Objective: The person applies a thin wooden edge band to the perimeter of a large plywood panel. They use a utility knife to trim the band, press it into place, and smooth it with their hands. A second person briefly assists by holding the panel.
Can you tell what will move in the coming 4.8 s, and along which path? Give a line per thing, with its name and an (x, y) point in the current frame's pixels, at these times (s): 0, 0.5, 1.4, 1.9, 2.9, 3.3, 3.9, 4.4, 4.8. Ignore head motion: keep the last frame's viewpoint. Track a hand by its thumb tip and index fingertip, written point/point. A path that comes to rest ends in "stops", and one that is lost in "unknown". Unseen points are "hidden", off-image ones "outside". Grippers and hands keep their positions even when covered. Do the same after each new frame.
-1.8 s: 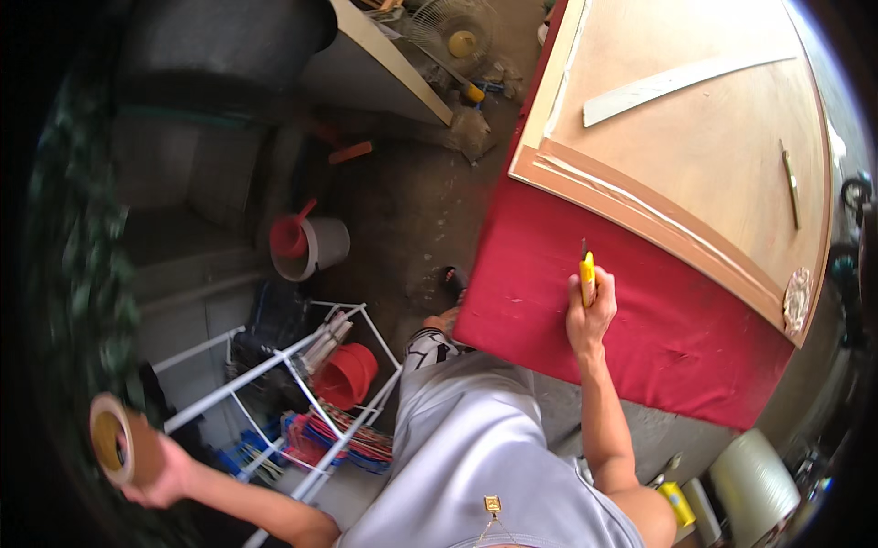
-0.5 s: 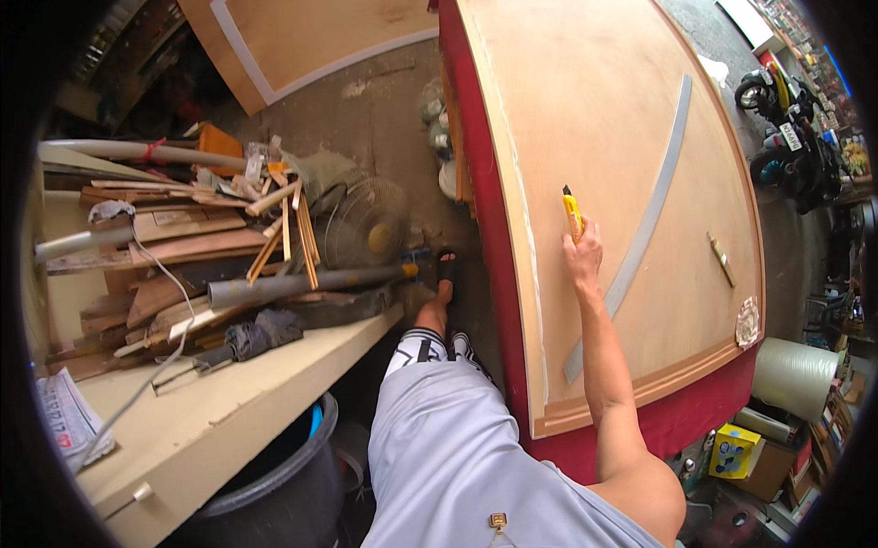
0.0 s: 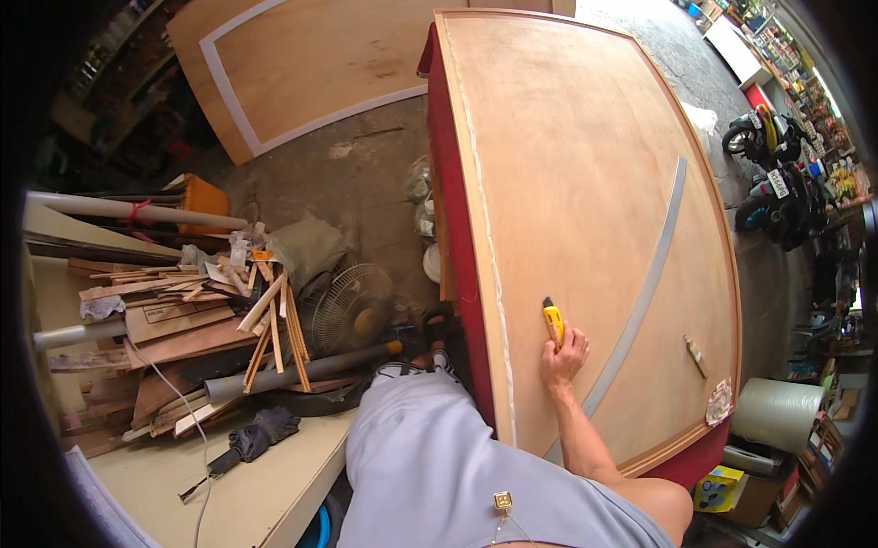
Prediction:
brown tape roll: hidden hidden (374, 108) (417, 131) (456, 148) (454, 137) (436, 91) (444, 29) (444, 25)
left hand: (338, 427)/(333, 434) (341, 405)/(331, 412) (358, 97)/(392, 95) (403, 104)/(416, 108) (453, 114)/(455, 118) (453, 108)/(455, 110) (439, 43)/(437, 44) (446, 18)/(441, 14) (443, 23)/(441, 22)
right hand: (553, 340)/(566, 320) (548, 340)/(562, 320) (397, 152)/(422, 139) (430, 138)/(445, 141) (472, 159)/(467, 155) (471, 142)/(478, 146) (425, 90)/(432, 96) (440, 23)/(442, 31) (440, 23)/(442, 30)

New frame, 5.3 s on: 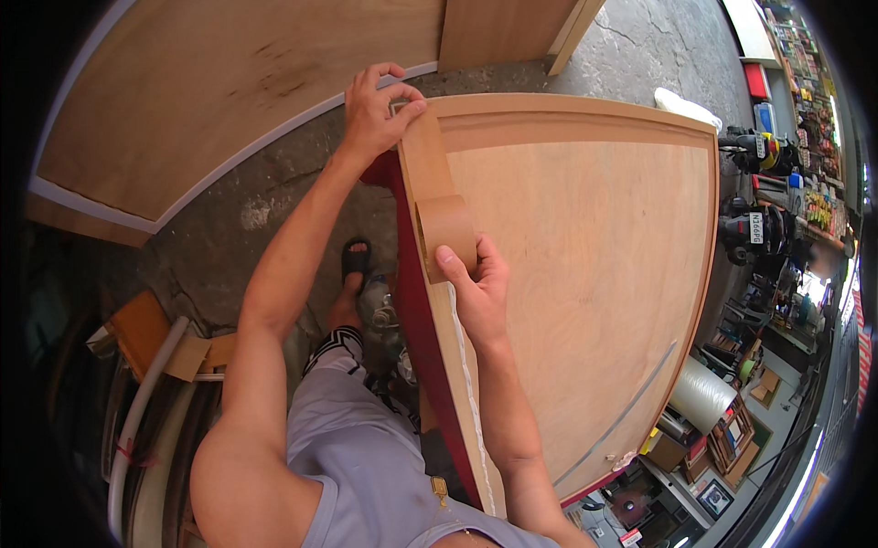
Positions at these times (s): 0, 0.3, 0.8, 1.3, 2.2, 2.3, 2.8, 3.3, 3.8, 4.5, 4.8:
brown tape roll: (446, 236) (445, 234) (444, 233) (455, 278) (477, 391) (475, 403) (483, 403) (480, 404) (480, 403) (476, 396) (465, 384)
left hand: (421, 106)/(415, 99) (419, 106)/(414, 99) (381, 80)/(370, 62) (480, 79)/(449, 58) (483, 75)/(450, 60) (484, 74)/(451, 59) (485, 74)/(453, 59) (486, 74)/(453, 57) (487, 74)/(454, 58) (505, 325)/(510, 283) (489, 283)/(485, 234)
right hand: (441, 249)/(443, 238) (439, 248)/(441, 238) (441, 243)/(438, 238) (443, 280)/(442, 281) (475, 401)/(474, 384) (471, 403)/(465, 392) (481, 361)/(464, 380) (482, 353)/(459, 378) (482, 352)/(459, 378) (490, 348)/(451, 363) (461, 409)/(469, 371)

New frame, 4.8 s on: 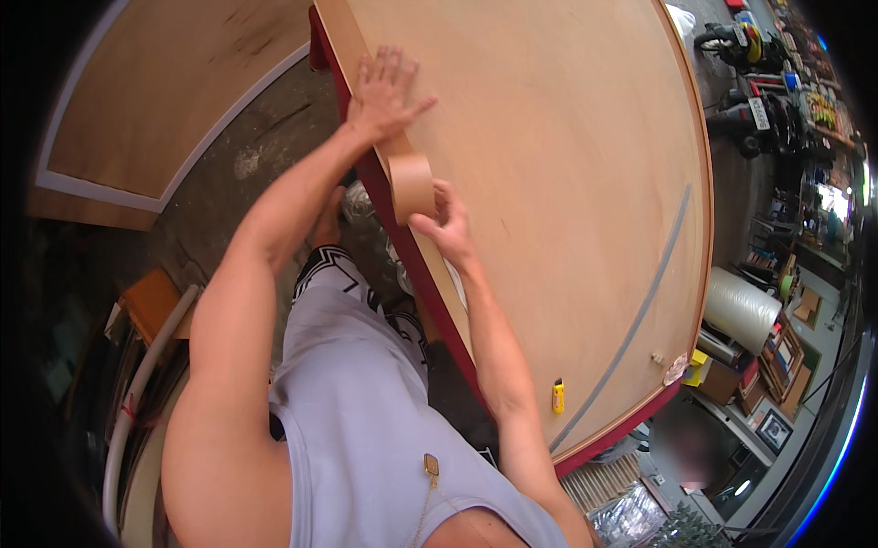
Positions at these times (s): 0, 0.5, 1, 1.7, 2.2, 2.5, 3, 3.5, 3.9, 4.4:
brown tape roll: (413, 189) (463, 300) (489, 345) (497, 364) (497, 365) (496, 364) (495, 364) (495, 363) (487, 351) (501, 376)
right hand: (410, 218)/(419, 179) (456, 309)/(454, 303) (492, 357)/(491, 345) (497, 319)/(480, 342) (497, 317)/(481, 344) (497, 314)/(480, 343) (499, 314)/(479, 342) (500, 311)/(479, 338) (501, 343)/(495, 312) (494, 390)/(493, 378)

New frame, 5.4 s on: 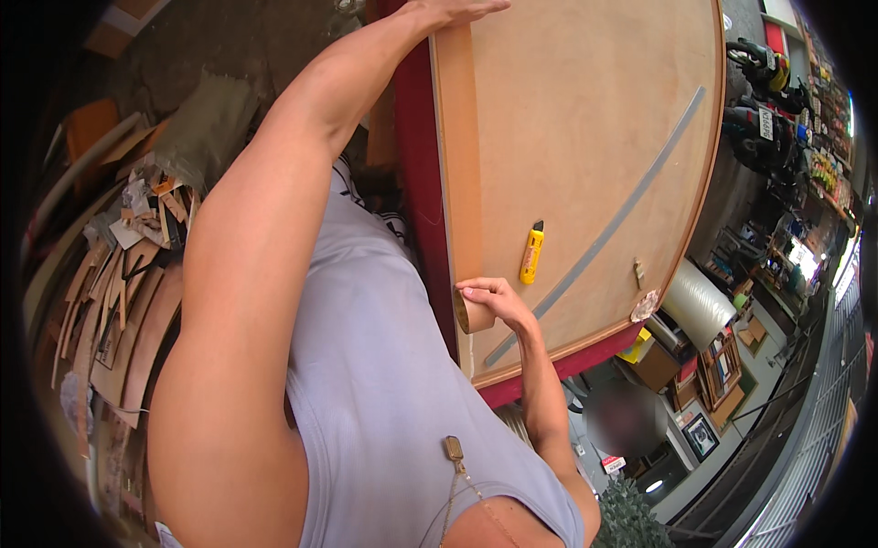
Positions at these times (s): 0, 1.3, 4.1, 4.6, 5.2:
brown tape roll: (473, 310) (475, 303) (470, 405) stops
right hand: (464, 289)/(456, 288) (484, 248)/(454, 277) (458, 388)/(453, 385) stops

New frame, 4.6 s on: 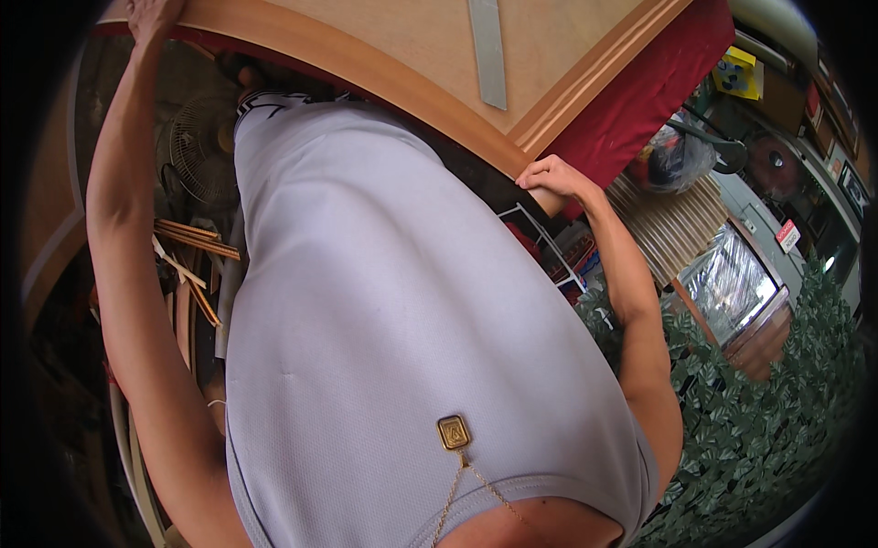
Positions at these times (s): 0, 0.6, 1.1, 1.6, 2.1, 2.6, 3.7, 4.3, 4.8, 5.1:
yellow utility knife: outside outside outside outside outside outside (563, 129) (551, 202) (501, 190) (502, 189)
right hand: (524, 185)/(520, 186) (522, 182)/(514, 180) (511, 180)/(511, 175) (508, 178)/(505, 168) (510, 175)/(513, 173) (467, 101)/(488, 89) (554, 136)/(555, 115) (543, 205)/(540, 199) (488, 188)/(492, 199) (491, 186)/(494, 199)

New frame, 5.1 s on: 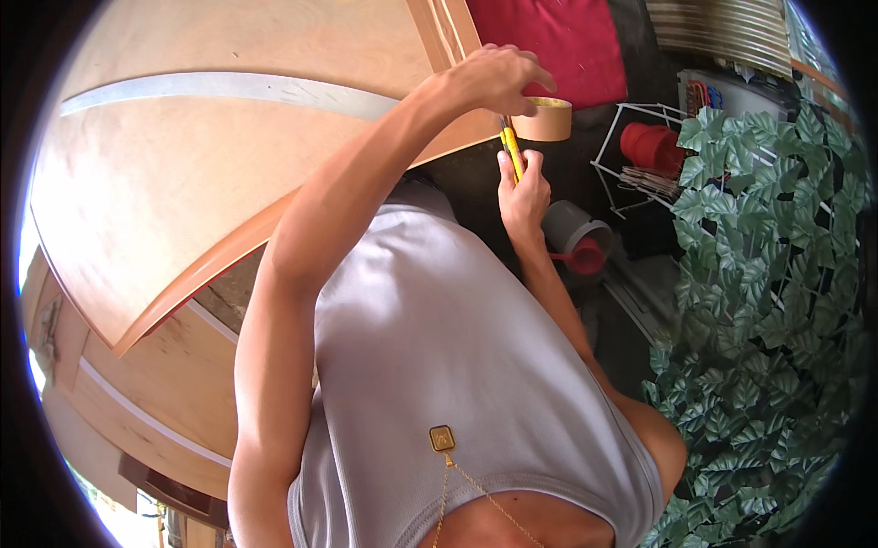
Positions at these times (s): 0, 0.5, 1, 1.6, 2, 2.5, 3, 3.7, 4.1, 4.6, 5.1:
brown tape roll: (543, 119) (542, 118) (544, 119) (544, 116) (543, 115) (545, 114) (610, 29) (370, 13) stops
yellow utility knife: (512, 148) (510, 146) (513, 145) (513, 149) (516, 162) (521, 180) (553, 158) (534, 121) (529, 97) (424, 45) (442, 42)
left hand: (527, 105)/(544, 83) (539, 122)/(538, 102) (541, 123)/(541, 101) (541, 120)/(540, 100) (543, 116)/(540, 97) (542, 117)/(538, 96) (587, 54)/(589, 39) (445, 97)/(447, 59) (454, 184)/(457, 136) (286, 244)/(266, 215) (327, 230)/(293, 201)
right hand: (502, 154)/(522, 157) (500, 153)/(513, 153) (503, 153)/(515, 152) (506, 159)/(516, 159) (507, 171)/(518, 168) (514, 186)/(524, 183) (524, 157)/(548, 159) (498, 125)/(532, 120) (511, 103)/(528, 90) (433, 62)/(429, 34) (498, 113)/(502, 106)

